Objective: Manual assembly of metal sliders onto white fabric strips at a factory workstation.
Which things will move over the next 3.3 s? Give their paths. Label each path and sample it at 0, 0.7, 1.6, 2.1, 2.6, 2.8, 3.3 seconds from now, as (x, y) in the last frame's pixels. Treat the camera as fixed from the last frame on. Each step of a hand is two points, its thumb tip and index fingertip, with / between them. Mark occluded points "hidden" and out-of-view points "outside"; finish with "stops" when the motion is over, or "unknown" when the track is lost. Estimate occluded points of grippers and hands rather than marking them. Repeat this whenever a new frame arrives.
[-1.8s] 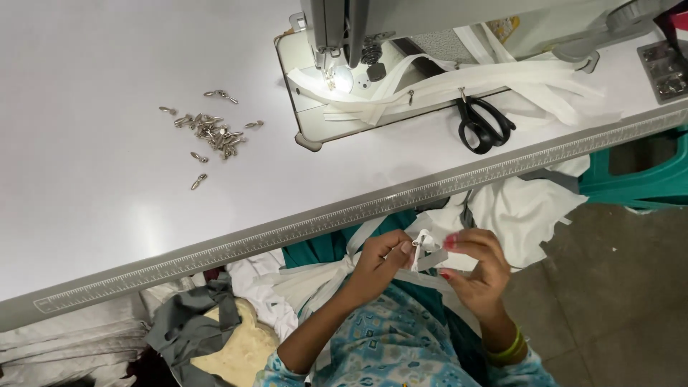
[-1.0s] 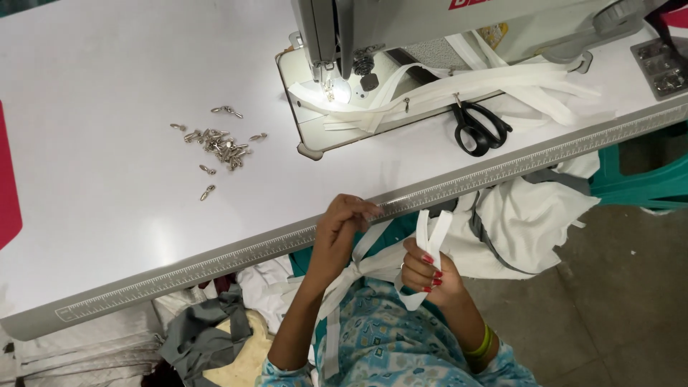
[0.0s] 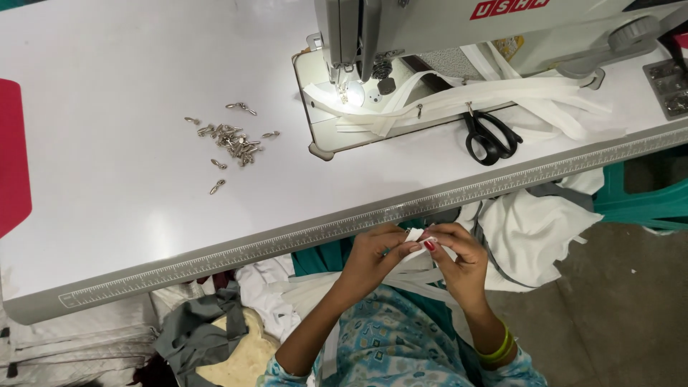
black-handled scissors: (473, 119) (473, 119) (513, 167) (522, 178) (532, 232) (520, 260) (501, 254)
white zipper strip: (417, 241) (415, 233) (442, 153) (465, 189) (412, 161) (403, 186) (439, 210)
left hand: (416, 248)/(419, 240) (408, 230)/(411, 229) (452, 86)/(441, 88) (486, 186)/(477, 181) (434, 97)/(426, 100) (439, 147)/(434, 155) (449, 211)/(451, 209)
right hand: (431, 244)/(427, 234) (460, 202)/(453, 189) (509, 184)/(522, 202) (531, 164)/(521, 207) (553, 218)/(536, 267) (541, 279)/(521, 297) (509, 294)/(514, 286)

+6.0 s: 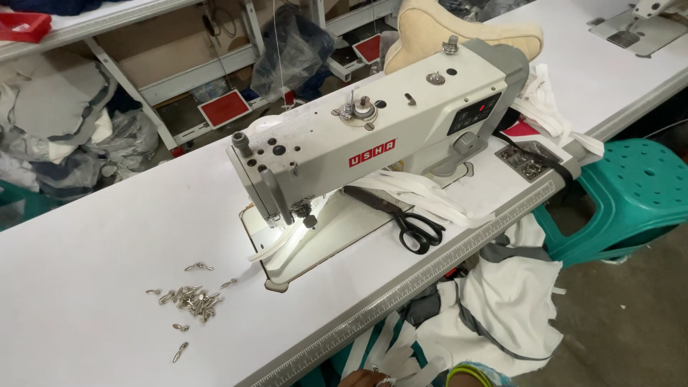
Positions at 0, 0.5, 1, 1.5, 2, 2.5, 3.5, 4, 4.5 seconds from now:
white zipper strip: hidden hidden (367, 325) (350, 330) (345, 336) (334, 354) (333, 355) (353, 350) (355, 347)
small metal zipper slider: hidden hidden hidden hidden (300, 340) (317, 343) (346, 349) (364, 344) (363, 340)

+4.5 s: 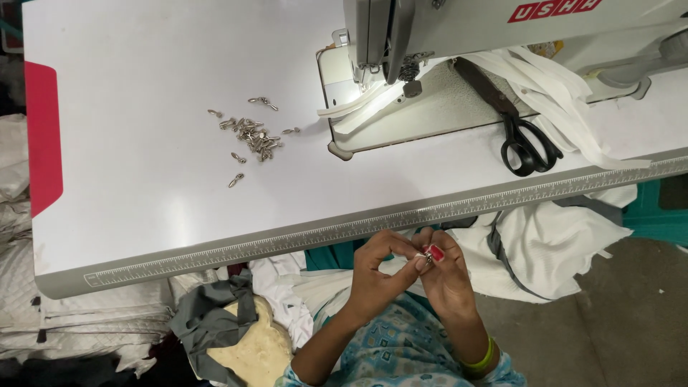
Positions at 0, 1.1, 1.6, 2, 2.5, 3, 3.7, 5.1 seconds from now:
white zipper strip: (419, 261) (429, 260) (434, 266) (436, 264) (438, 262) (449, 259) (445, 265) (443, 306)
small metal zipper slider: (427, 256) (442, 262) (446, 268) (441, 265) (438, 264) (433, 257) (436, 254) hidden
left hand: (423, 262)/(416, 258) (439, 273)/(433, 257) (441, 278)/(437, 260) (432, 269)/(429, 259) (433, 260)/(430, 251) (429, 254)/(434, 236) (434, 270)/(437, 243) (443, 319)/(427, 321)
right hand: (435, 253)/(433, 255) (450, 254)/(442, 254) (457, 265)/(445, 263) (450, 260)/(442, 261) (450, 253)/(443, 254) (442, 258)/(434, 249) (439, 259)/(438, 252) (443, 302)/(471, 306)

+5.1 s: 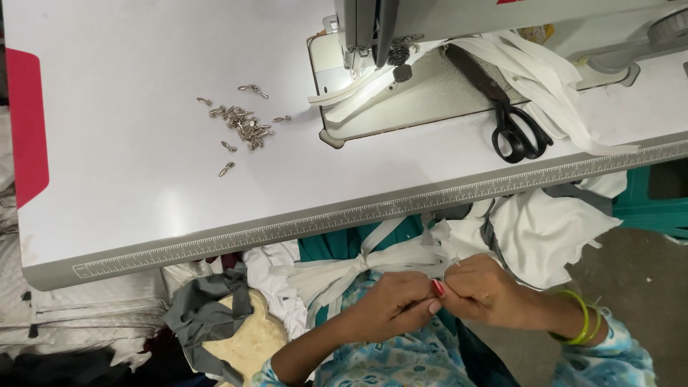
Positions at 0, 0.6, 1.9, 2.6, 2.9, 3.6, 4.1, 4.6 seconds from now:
white zipper strip: (439, 286) (430, 258) (409, 240) (320, 184) stops
white zipper strip: hidden hidden hidden hidden (366, 90) (394, 154) (385, 175) (397, 169)
white zipper strip: hidden hidden hidden (457, 60) (457, 60) (457, 60) (457, 60) (482, 66)
small metal zipper slider: hidden (424, 264) (434, 229) (391, 147) stops
left hand: (438, 307)/(422, 308) (416, 262)/(414, 282) (318, 264)/(320, 258) (302, 131)/(300, 118) (327, 130)/(326, 127) (258, 225)/(259, 218) (238, 184)/(235, 176) (328, 177)/(329, 163)
right hand: (438, 290)/(466, 294) (425, 283)/(429, 238) (623, 209)/(624, 213) (479, 172)/(485, 161) (415, 222)/(403, 217) (502, 115)/(497, 103) (484, 153)/(522, 125) (524, 151)/(602, 119)

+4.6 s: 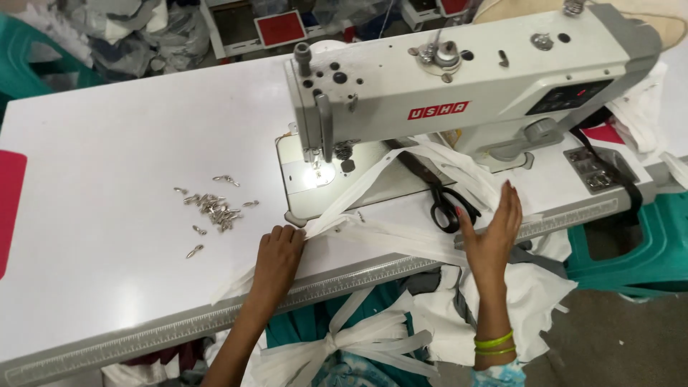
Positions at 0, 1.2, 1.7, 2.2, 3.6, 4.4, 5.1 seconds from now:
white zipper strip: (365, 226) (391, 323) (407, 335) (649, 366) outside hidden hidden
white zipper strip: (360, 235) (399, 330) (395, 316) (649, 364) outside hidden hidden
white zipper strip: (414, 151) (414, 332) (425, 349) (656, 369) outside hidden hidden
left hand: (299, 247)/(300, 234) (377, 319)/(392, 300) (361, 299)/(372, 287) (388, 318)/(401, 311) (379, 300)/(388, 292) (400, 329)/(406, 321) (326, 359)/(320, 320)
right hand: (459, 212)/(508, 184) (410, 347)/(396, 334) unknown

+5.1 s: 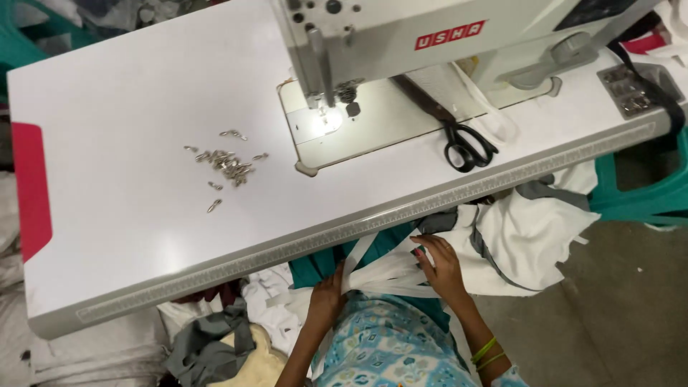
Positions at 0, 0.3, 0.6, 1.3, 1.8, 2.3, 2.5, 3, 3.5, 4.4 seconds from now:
tied bundle of white strips: (360, 279) (321, 275) (334, 263) (364, 250) (385, 243) (380, 245) (382, 266) (424, 236) (442, 115) (501, 112)
left hand: (349, 297)/(340, 262) (345, 295)/(338, 255) (345, 288)/(343, 253) (371, 269)/(366, 243) (374, 263)/(371, 248) (355, 275)/(349, 246) (378, 289)/(375, 255) (387, 231)/(401, 206) (414, 112)/(425, 82) (283, 159)/(250, 121)
right hand: (422, 249)/(417, 235) (384, 262)/(383, 238) (387, 274)/(380, 244) (416, 267)/(422, 267) (389, 280)/(394, 282) (382, 282)/(383, 274) (372, 297)/(374, 246) (481, 257)/(469, 226) (456, 140)/(476, 118) (389, 189)/(390, 173)

